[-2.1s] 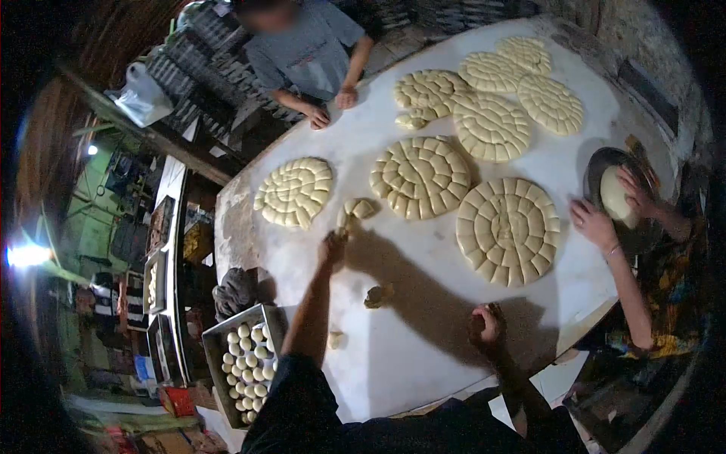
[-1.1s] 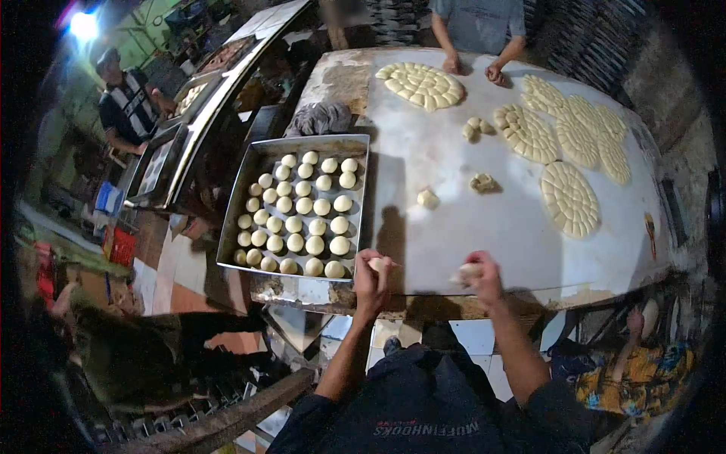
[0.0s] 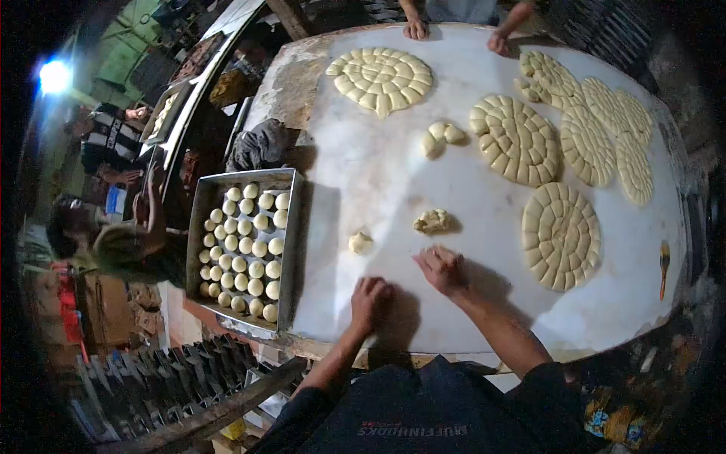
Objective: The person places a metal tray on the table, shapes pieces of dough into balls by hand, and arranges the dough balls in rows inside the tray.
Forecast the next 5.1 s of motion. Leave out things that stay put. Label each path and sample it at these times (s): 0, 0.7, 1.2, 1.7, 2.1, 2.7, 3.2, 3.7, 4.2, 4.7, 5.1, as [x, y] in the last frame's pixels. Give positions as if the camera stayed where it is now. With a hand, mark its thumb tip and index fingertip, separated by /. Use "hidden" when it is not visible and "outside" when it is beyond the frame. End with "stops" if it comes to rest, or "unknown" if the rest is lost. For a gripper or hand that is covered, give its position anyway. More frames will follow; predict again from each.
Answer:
small dough ball: hidden hidden hidden hidden hidden hidden hidden hidden [201, 295] [225, 268] [240, 267]
small dough piece: hidden [452, 277] [366, 328] [343, 367] [455, 322] [454, 315] [457, 287] hidden hidden hidden hidden
left hand: [378, 283]/[379, 279] [424, 289]/[423, 290] [341, 338]/[353, 331] [318, 370]/[319, 365] [356, 327]/[357, 321] [348, 310]/[348, 298] [331, 293]/[334, 283] [326, 335]/[332, 317] [193, 294]/[193, 285] [225, 263]/[221, 250] [271, 234]/[265, 218]
right hand: [420, 262]/[425, 259] [450, 270]/[454, 265] [346, 343]/[356, 338] [329, 365]/[337, 365] [438, 321]/[444, 318] [442, 306]/[447, 297] [444, 282]/[449, 276] [436, 290]/[439, 286] [237, 199]/[231, 186] [429, 282]/[432, 281] [485, 284]/[488, 284]

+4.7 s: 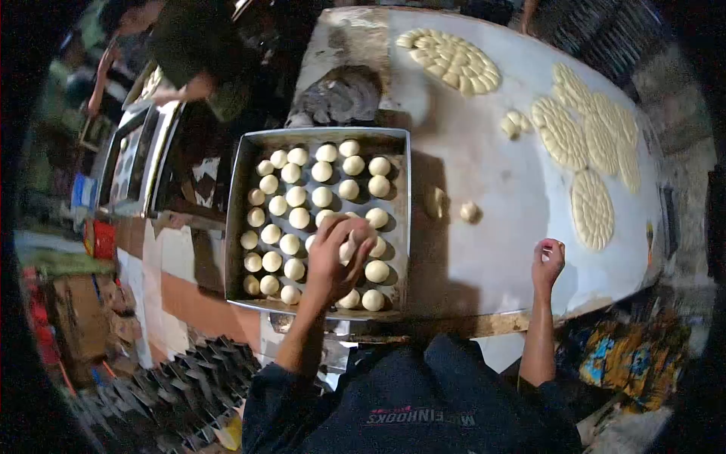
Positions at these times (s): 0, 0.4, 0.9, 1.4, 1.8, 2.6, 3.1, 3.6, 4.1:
small dough ball: [349, 246] [365, 243] [382, 240] [396, 236] stops
cut dough piece: [513, 119] [513, 119] [513, 118] [520, 219] [443, 307] [504, 303] hidden hidden hidden
rounded dough lump: [523, 124] [523, 124] [515, 126] [512, 217] [445, 277] [548, 222] stops
left hand: [363, 238]/[362, 219] [452, 195]/[444, 176] [516, 122]/[503, 104] [521, 225]/[516, 203] [445, 319]/[430, 302] [509, 298]/[496, 300] [449, 295]/[449, 291] [464, 283]/[465, 273] [467, 296]/[474, 281]
right hand: [536, 242]/[540, 241] [557, 245]/[560, 245] [554, 239]/[555, 241] [561, 217]/[562, 219] [494, 288]/[496, 274] [521, 272]/[498, 269] [547, 278]/[548, 271] [520, 283]/[521, 272] [508, 251]/[511, 251]

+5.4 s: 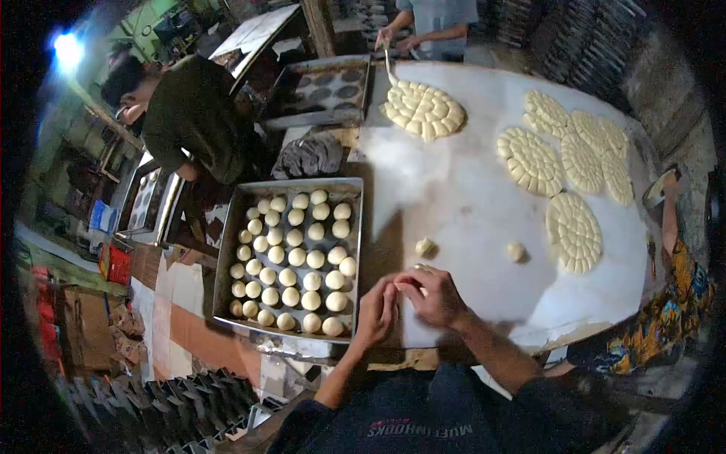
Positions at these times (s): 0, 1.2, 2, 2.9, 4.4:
left hand: [395, 286]/[396, 279] [412, 363]/[411, 361] [421, 327]/[421, 318] [422, 299]/[424, 292] [299, 294]/[295, 276]
right hand: [407, 278]/[405, 271] [421, 362]/[422, 353] [481, 318]/[486, 314] [473, 296]/[473, 291] [437, 277]/[441, 270]

